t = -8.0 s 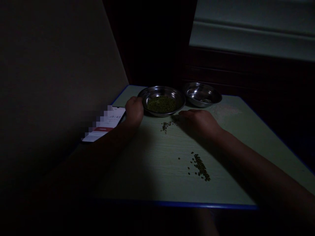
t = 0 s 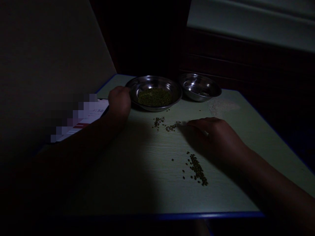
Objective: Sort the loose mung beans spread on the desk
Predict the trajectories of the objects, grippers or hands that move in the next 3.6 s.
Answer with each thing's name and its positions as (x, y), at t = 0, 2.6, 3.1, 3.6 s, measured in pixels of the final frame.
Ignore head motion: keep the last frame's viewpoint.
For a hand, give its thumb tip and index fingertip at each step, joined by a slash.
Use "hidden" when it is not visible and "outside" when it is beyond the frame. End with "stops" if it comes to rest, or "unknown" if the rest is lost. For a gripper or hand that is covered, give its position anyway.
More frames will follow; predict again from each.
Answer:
small clear plastic scoop: (185, 125) (207, 126) (205, 129) (217, 115)
right hand: (194, 130)/(182, 130) (217, 131)/(203, 126) (215, 131)/(204, 130) (226, 120)/(215, 117)

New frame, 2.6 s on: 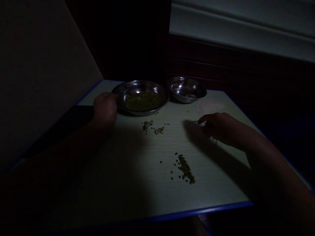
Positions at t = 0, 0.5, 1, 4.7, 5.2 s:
small clear plastic scoop: (196, 126) (194, 129) (206, 115) (188, 117) (189, 113)
right hand: (206, 130)/(193, 126) (204, 130)/(194, 130) (214, 119)/(204, 117) (195, 118)/(185, 120) (198, 117)/(187, 112)

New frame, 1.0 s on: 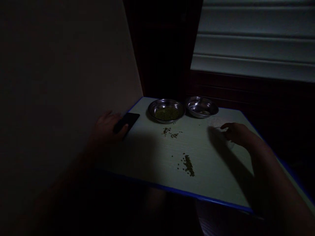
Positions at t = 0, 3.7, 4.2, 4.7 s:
small clear plastic scoop: (218, 130) (200, 129) (201, 126) (211, 122)
left hand: (127, 125)/(126, 119) (151, 112)/(151, 110) stops
right hand: (226, 134)/(217, 131) (206, 131)/(198, 131) (208, 130)/(200, 125) (215, 125)/(211, 120)

